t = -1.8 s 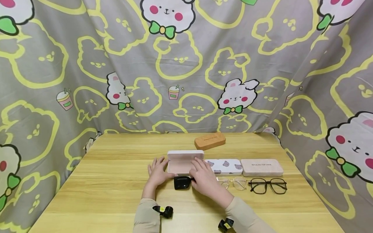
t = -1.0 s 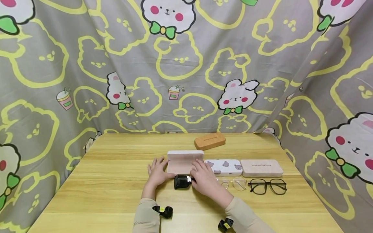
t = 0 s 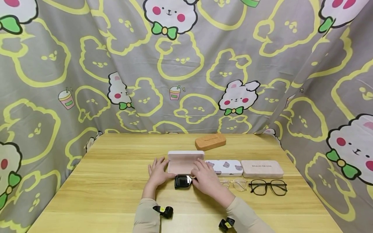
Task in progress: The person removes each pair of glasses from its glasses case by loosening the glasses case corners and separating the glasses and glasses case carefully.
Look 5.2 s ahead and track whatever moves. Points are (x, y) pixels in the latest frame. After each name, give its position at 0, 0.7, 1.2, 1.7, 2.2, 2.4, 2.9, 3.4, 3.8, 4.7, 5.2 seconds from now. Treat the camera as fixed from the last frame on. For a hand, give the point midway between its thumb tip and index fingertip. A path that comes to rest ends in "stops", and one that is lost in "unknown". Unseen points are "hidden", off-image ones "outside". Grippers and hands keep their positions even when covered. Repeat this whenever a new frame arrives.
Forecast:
right hand: (193, 179) (196, 165) (191, 153) (191, 147) (191, 148) (191, 148) (190, 152) (189, 156) (188, 159) (188, 167) (188, 169)

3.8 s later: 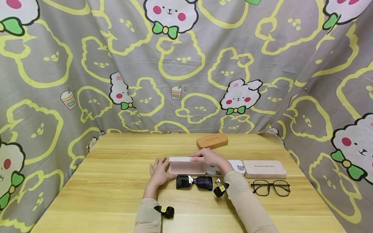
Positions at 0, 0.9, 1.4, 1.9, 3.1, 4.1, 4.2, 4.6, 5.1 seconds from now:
right hand: (190, 159) (189, 167) (189, 169) (190, 170) (195, 165) (214, 140) (216, 138) (220, 133) (221, 133)

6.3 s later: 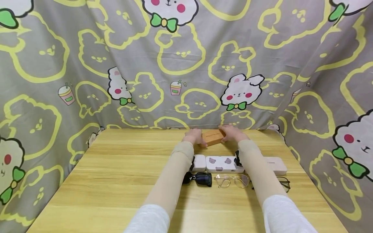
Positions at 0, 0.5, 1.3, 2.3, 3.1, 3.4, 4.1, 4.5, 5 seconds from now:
orange glasses case: (212, 137) (212, 137) (211, 136) (202, 131) (188, 134) (181, 136) (165, 143) (156, 146) (147, 151)
left hand: (204, 142) (204, 144) (203, 137) (193, 131) (178, 133) (170, 136) (154, 143) (146, 146) (138, 152)
right hand: (221, 134) (220, 135) (219, 133) (212, 131) (200, 132) (193, 135) (177, 143) (169, 146) (160, 152)

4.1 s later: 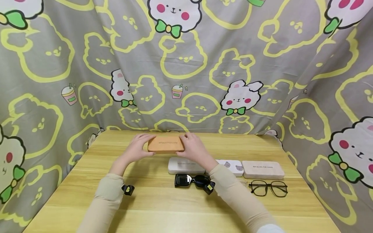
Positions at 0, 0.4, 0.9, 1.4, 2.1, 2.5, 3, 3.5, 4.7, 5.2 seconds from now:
orange glasses case: (166, 144) (158, 147) (148, 152) (146, 157) (147, 161) stops
left hand: (155, 145) (147, 148) (139, 153) (136, 157) (138, 162) (139, 164) (140, 164) stops
right hand: (178, 145) (170, 148) (161, 154) (157, 160) (158, 164) (159, 166) (159, 167) (159, 166) (151, 166) (151, 167)

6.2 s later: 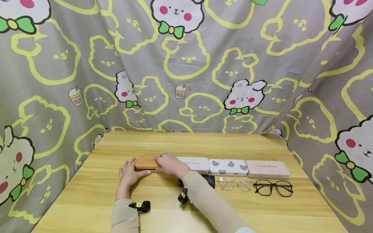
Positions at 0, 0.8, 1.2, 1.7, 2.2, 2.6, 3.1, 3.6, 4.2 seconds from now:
right hand: (156, 166) (155, 165) (155, 166) (154, 165) (154, 163) (154, 160) (156, 153) (156, 153) (152, 156)

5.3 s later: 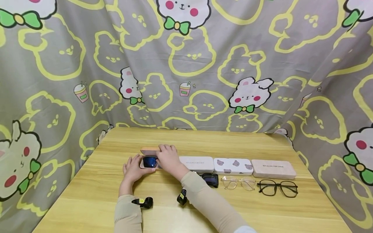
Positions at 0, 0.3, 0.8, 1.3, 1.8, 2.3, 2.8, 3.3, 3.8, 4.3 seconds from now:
blue-lens sunglasses: (156, 162) (156, 162) (156, 162) (157, 162) (156, 162) (157, 162) (157, 162) (156, 164) (156, 168) (157, 174)
right hand: (156, 158) (157, 160) (157, 160) (158, 160) (157, 159) (157, 159) (158, 159) (158, 161) (157, 165) (159, 172)

